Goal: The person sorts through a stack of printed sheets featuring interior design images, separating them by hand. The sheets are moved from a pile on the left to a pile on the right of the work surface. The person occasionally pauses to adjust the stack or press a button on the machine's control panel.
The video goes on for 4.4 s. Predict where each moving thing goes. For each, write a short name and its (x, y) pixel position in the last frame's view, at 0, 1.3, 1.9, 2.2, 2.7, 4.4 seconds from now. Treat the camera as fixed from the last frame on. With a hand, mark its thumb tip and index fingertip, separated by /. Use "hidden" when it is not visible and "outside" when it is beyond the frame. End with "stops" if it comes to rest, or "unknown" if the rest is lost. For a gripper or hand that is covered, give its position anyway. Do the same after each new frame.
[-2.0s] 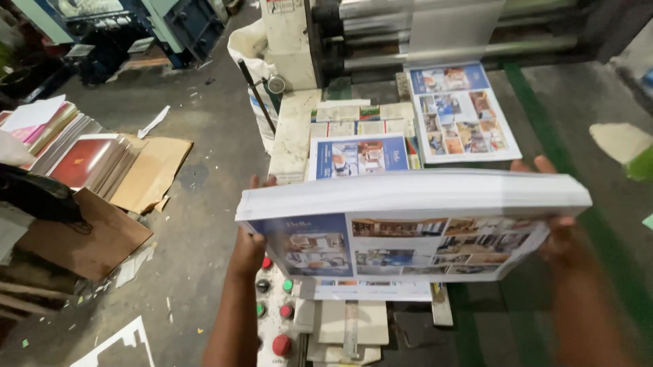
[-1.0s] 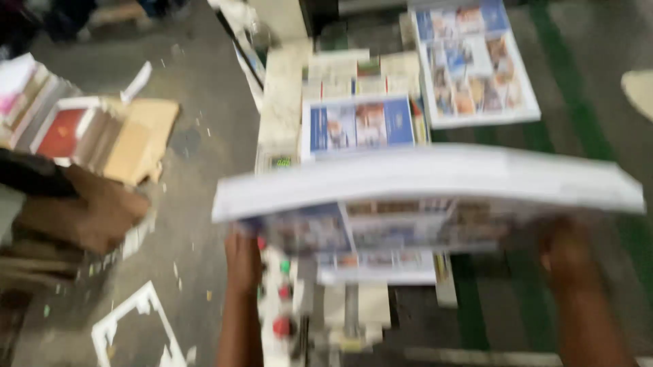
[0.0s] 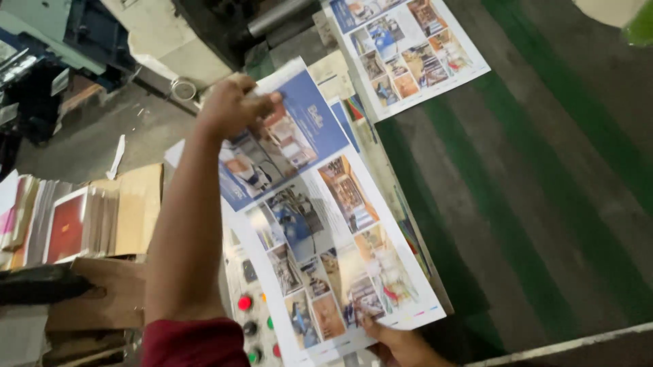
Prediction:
stack of printed sheets: (311, 214) (315, 224) (300, 233) stops
printed interior design sheet: hidden hidden (308, 247) (322, 257) (500, 204) (452, 184)
left hand: (277, 92)/(259, 99) (353, 318)/(330, 285) (337, 333)/(332, 320) (331, 339)/(329, 333) (261, 333)/(248, 328) (546, 269)/(526, 223)
right hand: (364, 317)/(365, 292) (417, 345)/(400, 327) (417, 347)/(401, 335) (418, 340)/(399, 310) (566, 289)/(560, 276) outside

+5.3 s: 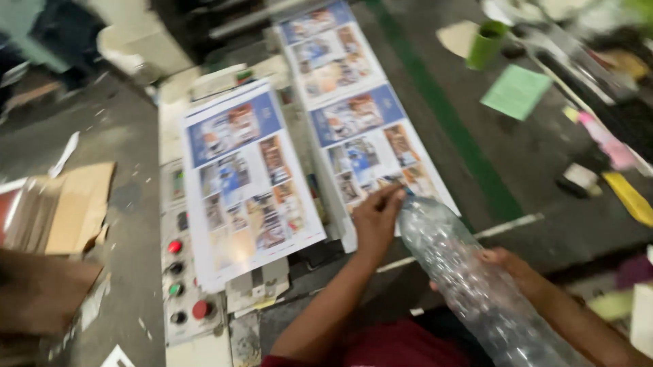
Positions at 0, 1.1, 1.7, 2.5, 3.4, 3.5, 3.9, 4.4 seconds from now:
clear plastic water bottle: (480, 285) (545, 159) stops
printed interior design sheet: hidden hidden hidden hidden (272, 282) (324, 241) (414, 223) (444, 226)
left hand: (401, 194)/(399, 187) (309, 251)/(329, 238) (361, 269)/(364, 225) outside/(393, 299) (316, 315)/(309, 300) (239, 291)/(228, 287) (182, 333)/(170, 344) (181, 331)/(167, 338)
right hand: (490, 320)/(477, 290) (573, 116)/(623, 104) (371, 299)/(359, 231) (421, 211)/(418, 182) (392, 280)/(392, 258) (426, 278)/(428, 257) (512, 296)/(511, 275) (525, 309)/(529, 287)

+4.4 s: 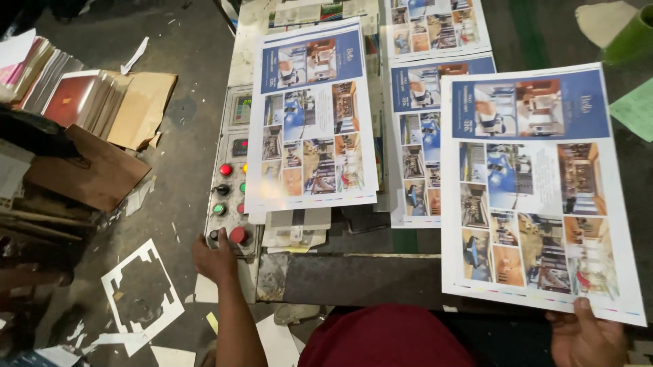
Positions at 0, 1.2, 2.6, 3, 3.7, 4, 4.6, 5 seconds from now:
printed interior design sheet: (536, 183) (503, 183) (475, 183) (461, 151) (446, 87) stops
printed interior design sheet: hidden hidden hidden hidden (336, 163) (371, 172) (483, 180) (474, 169)
printed interior design sheet: hidden hidden hidden hidden hidden hidden (303, 97) (311, 109)
left hand: (219, 233)/(206, 235) (216, 234)/(207, 235) (304, 203)/(289, 179) (325, 209)/(317, 183) (391, 243)/(388, 229) (360, 223)/(358, 205) (311, 190)/(311, 173) (321, 194)/(320, 183)
right hand: (576, 302)/(589, 282) (552, 287)/(562, 262) (543, 278)/(536, 267) (507, 231)/(500, 229) (418, 244)/(411, 227) (458, 238)/(449, 233) (535, 282)/(534, 266) (522, 283)/(520, 270)

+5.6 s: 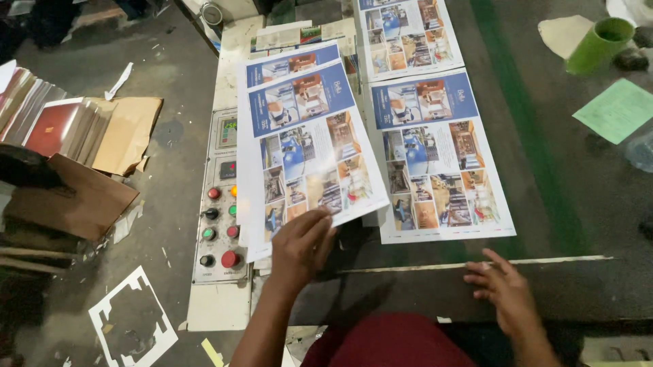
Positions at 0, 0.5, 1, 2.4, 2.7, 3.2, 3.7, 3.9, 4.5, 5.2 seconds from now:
printed interior design sheet: (311, 153) (344, 180) (429, 194) (445, 140) (450, 91) stops
printed interior design sheet: hidden hidden hidden (308, 119) (304, 112) (313, 125) (422, 138) (450, 156) (445, 140) (434, 17)
printed interior design sheet: hidden hidden hidden hidden hidden hidden hidden hidden (305, 126) (347, 170)
left hand: (331, 226)/(327, 216) (359, 259)/(356, 239) (206, 255)/(203, 261) (321, 209)/(312, 185) (310, 202)/(307, 190) (309, 202)/(308, 192) (392, 251)/(396, 225) (344, 215)/(333, 187) (328, 213)/(322, 197) (408, 263)/(407, 245)
right hand: (487, 265)/(488, 253) (436, 247)/(428, 236) (524, 288)/(519, 275) (494, 220)/(490, 213) (476, 236)/(472, 224) (416, 244)/(405, 233) (430, 237)/(424, 227) (488, 255)/(483, 247) (479, 216)/(476, 208) (422, 235)/(413, 227)

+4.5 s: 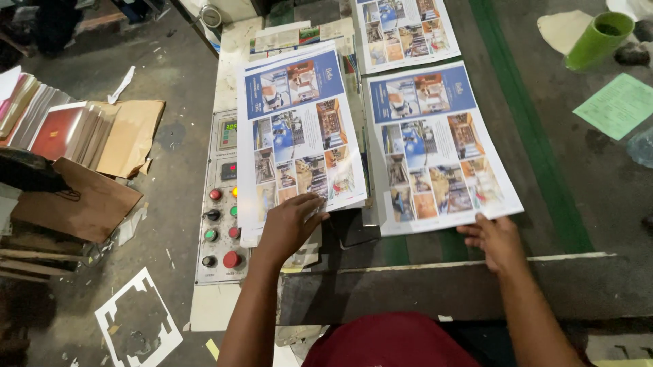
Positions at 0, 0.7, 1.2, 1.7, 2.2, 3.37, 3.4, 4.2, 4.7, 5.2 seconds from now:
printed interior design sheet: (436, 145) (405, 36) (405, 36) (405, 36) (405, 36) hidden hidden hidden hidden hidden
printed interior design sheet: (300, 133) (341, 176) (441, 192) (444, 171) (410, 55) (410, 55) (410, 55) (410, 55) (410, 55) hidden
printed interior design sheet: hidden hidden (298, 126) (291, 123) (291, 132) (457, 196) (457, 196) (405, 53) stops
printed interior design sheet: hidden hidden hidden hidden hidden (294, 130) (292, 130) (292, 166) (349, 199) (453, 213)
left hand: (326, 217)/(320, 203) (406, 266)/(404, 247) (325, 217)/(313, 188) (305, 194)/(304, 187) (295, 199)/(295, 197) (316, 215)/(311, 198) (316, 212)/(312, 198) (337, 230)/(333, 221) (369, 237)/(366, 232) (320, 217)/(310, 191)
right hand: (478, 215)/(475, 208) (421, 236)/(412, 229) (526, 269)/(521, 261) (503, 251)/(499, 244) (493, 234)/(497, 221) (539, 286)/(535, 277) (538, 287)/(533, 279) (481, 243)/(481, 229) (455, 242)/(448, 238) (546, 288)/(541, 280)

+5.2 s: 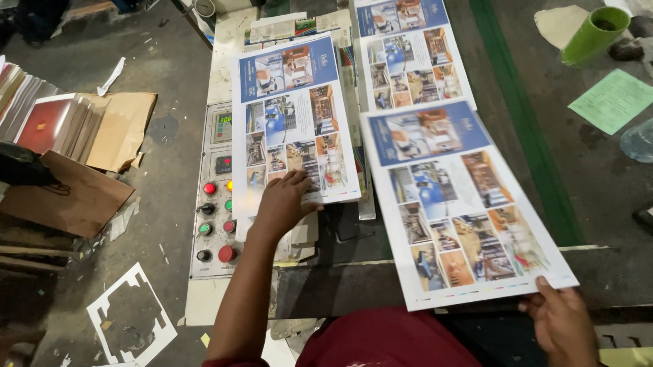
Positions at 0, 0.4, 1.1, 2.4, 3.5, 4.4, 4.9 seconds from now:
printed interior design sheet: (456, 199) (453, 182) (410, 15) (410, 15) (410, 15) hidden hidden
printed interior design sheet: (293, 120) (291, 117) (315, 152) (449, 180) (409, 20) stops
printed interior design sheet: hidden hidden hidden (294, 120) (350, 161) (452, 189) (432, 137)
left hand: (319, 208)/(309, 182) (310, 188)/(307, 178) (358, 226)/(354, 217) (312, 191)/(313, 186) (389, 249)/(389, 230) (314, 196)/(312, 183) (309, 200)/(307, 187)
right hand: (540, 280)/(535, 272) (521, 276)/(519, 266) (453, 237)/(449, 224) (513, 278)/(507, 269) (430, 234)/(423, 229) (526, 283)/(520, 273) (493, 215)/(489, 208)

